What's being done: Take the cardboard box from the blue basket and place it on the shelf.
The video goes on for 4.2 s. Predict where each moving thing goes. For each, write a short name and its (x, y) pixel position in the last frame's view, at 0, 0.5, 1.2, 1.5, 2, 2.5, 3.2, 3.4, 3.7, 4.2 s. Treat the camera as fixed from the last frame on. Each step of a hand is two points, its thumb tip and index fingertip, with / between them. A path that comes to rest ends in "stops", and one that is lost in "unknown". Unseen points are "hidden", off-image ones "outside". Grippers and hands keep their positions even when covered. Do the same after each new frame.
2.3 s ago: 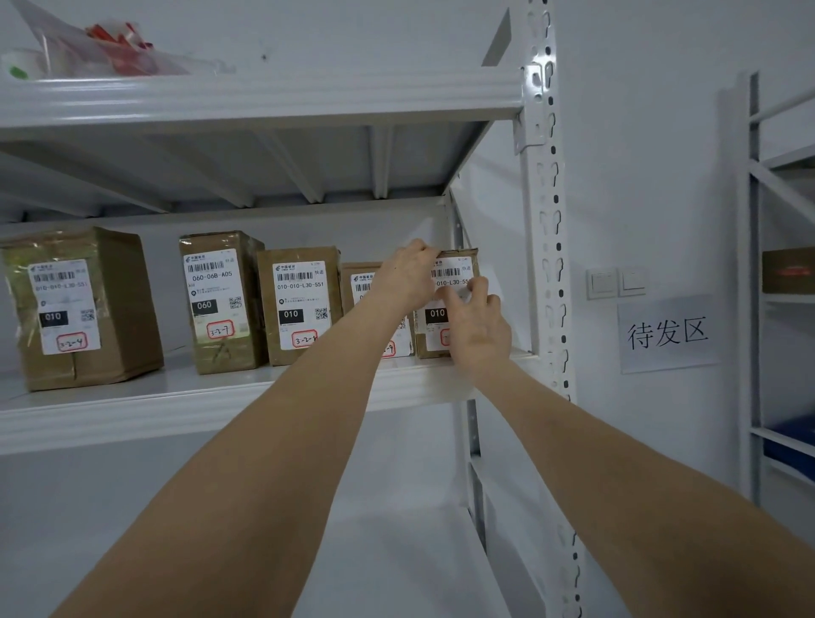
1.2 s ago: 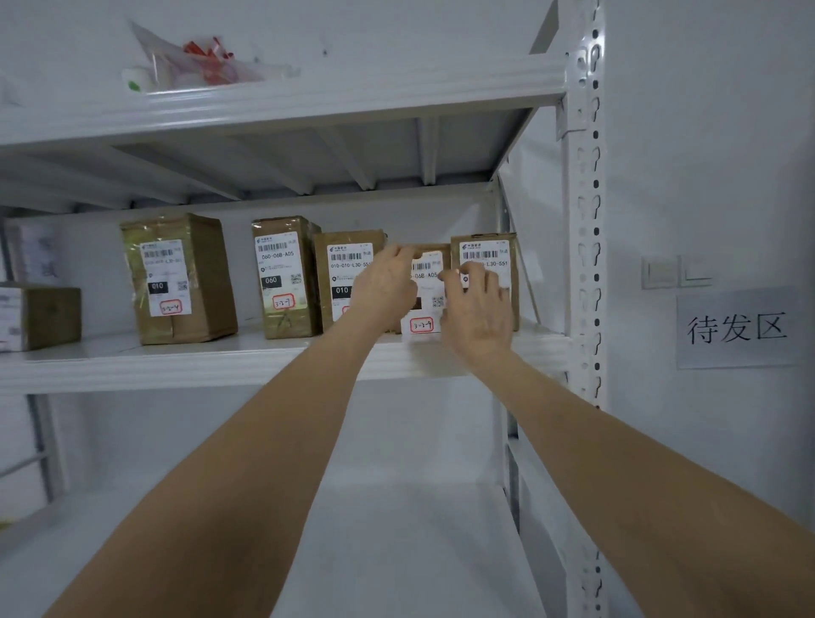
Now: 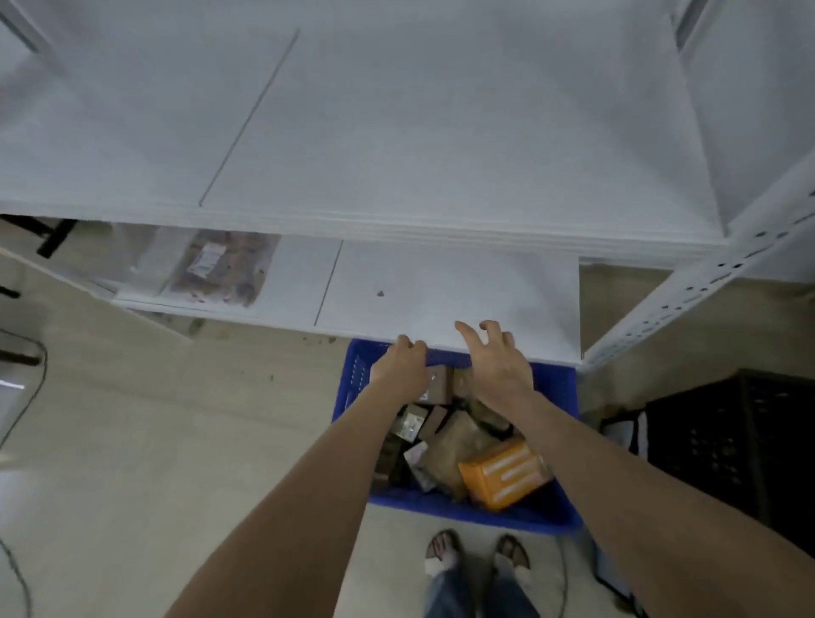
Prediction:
tall narrow brown cardboard box: (456, 450) (456, 450) (452, 455) (445, 439) (403, 361) (378, 309) (361, 242) (364, 220) (364, 210) (359, 196)
left hand: (421, 369)/(420, 348) (447, 425)/(444, 407) (464, 443)/(440, 432) (450, 434)/(426, 419) (409, 379)/(395, 334) (315, 282)/(285, 269) (253, 172)/(261, 229) (273, 196)/(265, 204) (250, 168)/(239, 144) (214, 125)/(190, 108)
right hand: (475, 368)/(461, 318) (474, 436)/(488, 406) (461, 425)/(478, 427) (456, 417)/(464, 417) (432, 336)/(439, 354) (424, 301)/(428, 300) (444, 290)/(443, 207) (462, 256)/(445, 187) (462, 141)/(432, 221) (487, 106)/(445, 184)

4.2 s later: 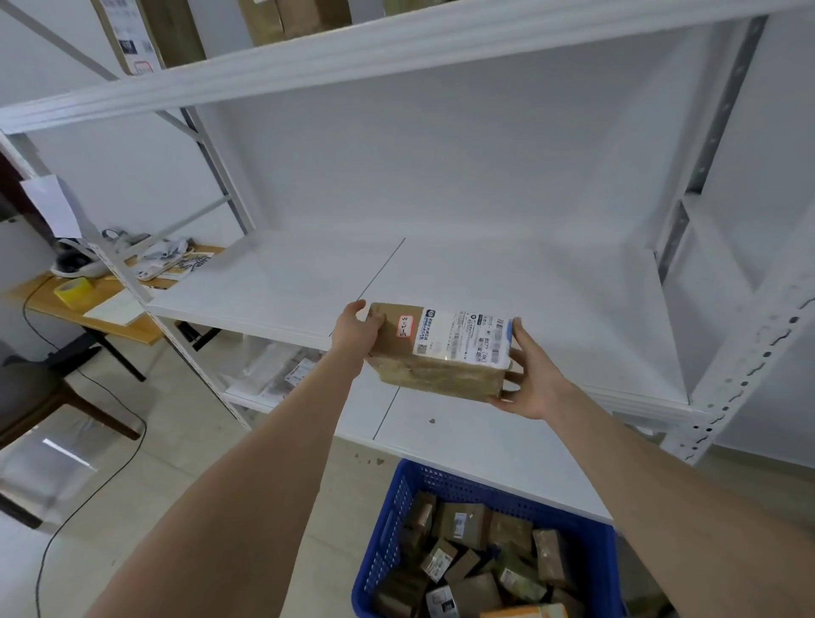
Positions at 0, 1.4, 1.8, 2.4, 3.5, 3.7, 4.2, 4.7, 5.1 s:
tall narrow brown cardboard box: (441, 350) (348, 322) (324, 321) (296, 273) (44, 61) outside outside outside outside
left hand: (378, 310)/(365, 299) (322, 333)/(322, 322) (301, 318)/(328, 344) (270, 272)/(296, 294) (53, 90)/(112, 102) outside/(65, 39) outside outside outside
right hand: (507, 317)/(486, 348) (341, 294)/(387, 303) (356, 317)/(361, 317) (321, 273)/(333, 274) (121, 81)/(143, 82) (53, 2)/outside outside outside outside

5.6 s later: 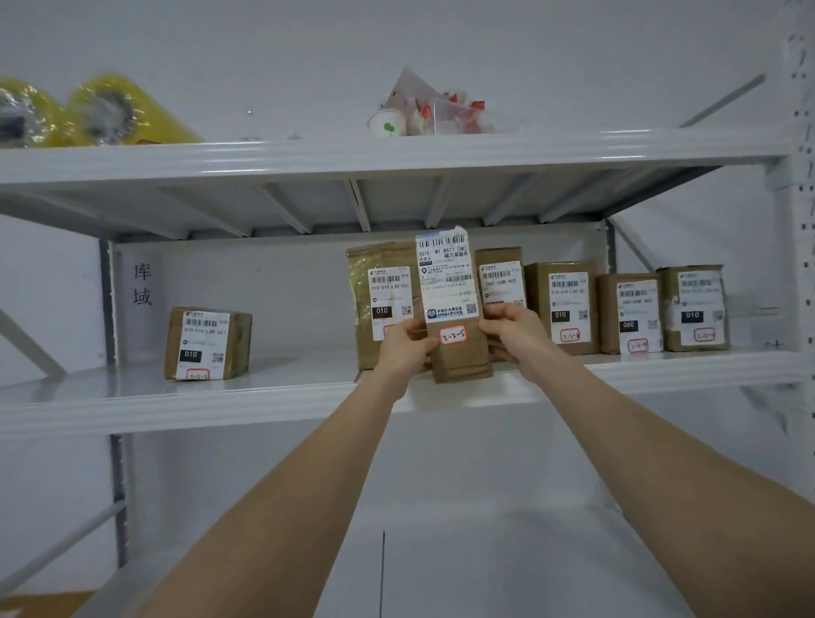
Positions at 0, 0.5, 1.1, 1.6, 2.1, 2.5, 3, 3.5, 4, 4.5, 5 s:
tall narrow brown cardboard box: (452, 303) (463, 305) (448, 304) (457, 302) (457, 304) (450, 305) (448, 305) (479, 371) stops
left hand: (437, 340)/(435, 324) (443, 337)/(443, 321) (426, 336)/(429, 320) (433, 278)/(428, 219) (440, 267)/(445, 237) (436, 272)/(441, 242) (435, 285)/(446, 246) (453, 417)/(468, 383) outside/(502, 609) outside outside
right hand: (479, 322)/(477, 310) (477, 321)/(485, 312) (461, 322)/(470, 312) (467, 343)/(473, 286) (460, 350)/(450, 313) (462, 349)/(443, 317) (465, 349)/(457, 312) (489, 420)/(494, 379) outside outside outside

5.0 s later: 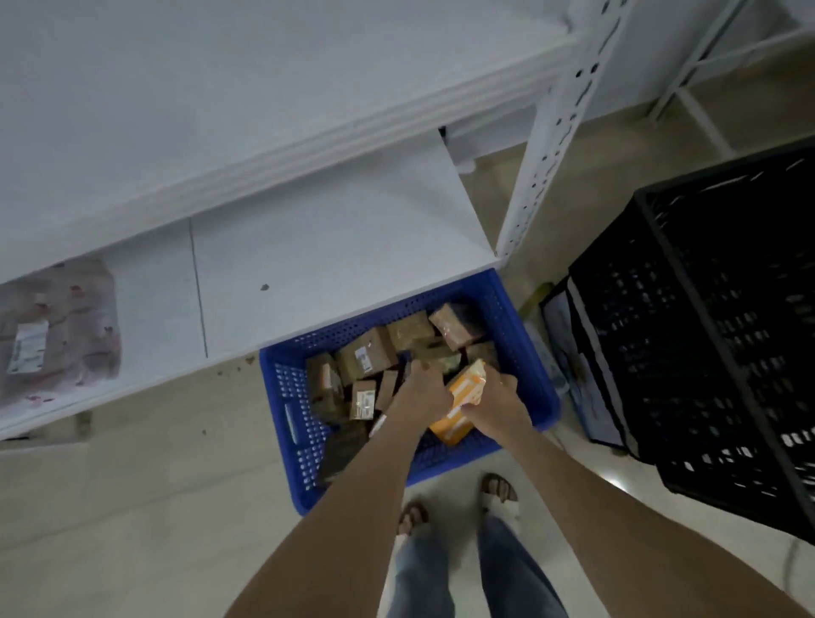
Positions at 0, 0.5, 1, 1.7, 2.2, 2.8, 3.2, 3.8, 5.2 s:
orange cardboard box: (462, 403) (472, 402) (447, 374) (340, 344) (130, 429) outside outside hidden hidden
left hand: (446, 389)/(437, 373) (479, 377)/(458, 358) (437, 344)/(429, 359) (279, 316)/(294, 338) outside/(67, 424) unknown
right hand: (463, 406)/(487, 363) (483, 376)/(516, 384) (463, 344)/(463, 356) (368, 324)/(364, 316) (135, 350)/(235, 338) outside outside unknown

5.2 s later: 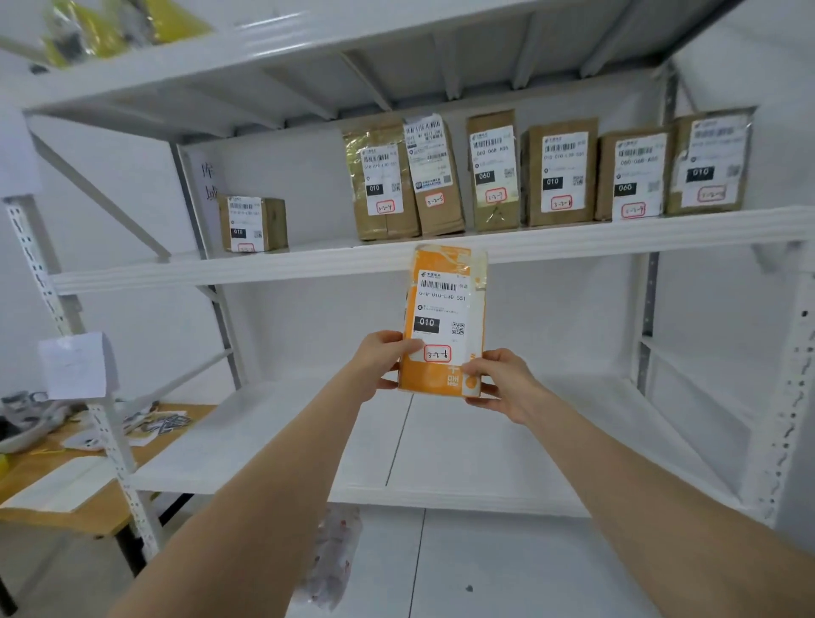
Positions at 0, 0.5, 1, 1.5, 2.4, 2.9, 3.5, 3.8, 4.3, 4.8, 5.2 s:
orange cardboard box: (443, 321) (420, 302) (389, 213) (334, 152) (478, 143) (477, 166) stops
left hand: (422, 343)/(407, 338) (390, 323)/(382, 310) (359, 236)/(364, 233) (300, 175)/(306, 173) (445, 170)/(449, 159) (451, 204)/(453, 184) (451, 205)/(453, 185) (453, 205)/(451, 185) (454, 209)/(455, 186) (459, 211)/(457, 197) (441, 227)/(433, 203)
right hand: (461, 370)/(475, 359) (417, 340)/(442, 333) (397, 249)/(426, 247) (338, 187)/(367, 186) (493, 169)/(509, 167) (492, 191)/(508, 185) (496, 196)/(502, 193) (497, 195)/(504, 196) (499, 197)/(509, 199) (500, 201)/(517, 190) (487, 224)/(508, 186)

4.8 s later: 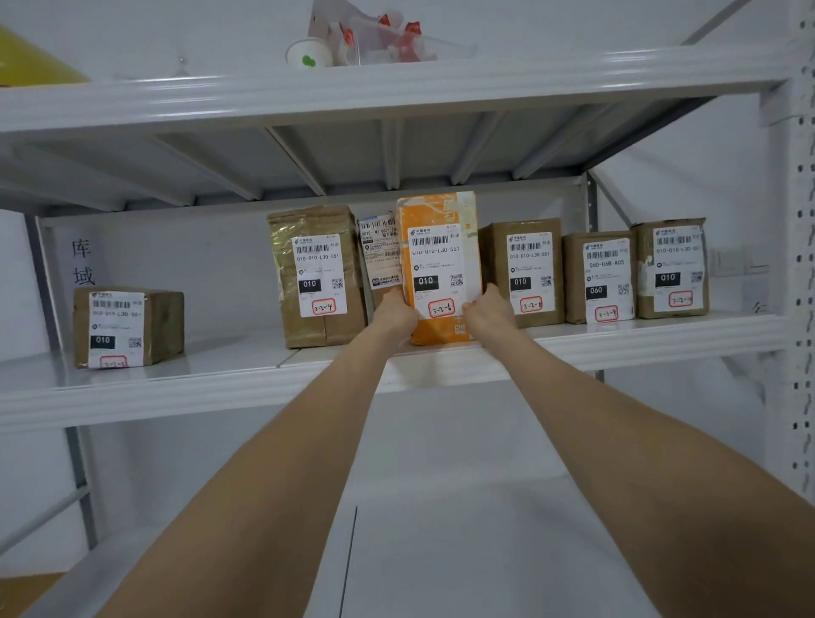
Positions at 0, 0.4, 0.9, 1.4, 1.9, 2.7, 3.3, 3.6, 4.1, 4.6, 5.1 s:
left hand: (419, 315)/(414, 297) (404, 342)/(391, 309) (443, 529)/(438, 480) outside outside outside outside outside outside outside outside
right hand: (468, 304)/(484, 291) (461, 336)/(482, 290) (483, 520)/(500, 456) outside outside outside outside outside outside outside outside

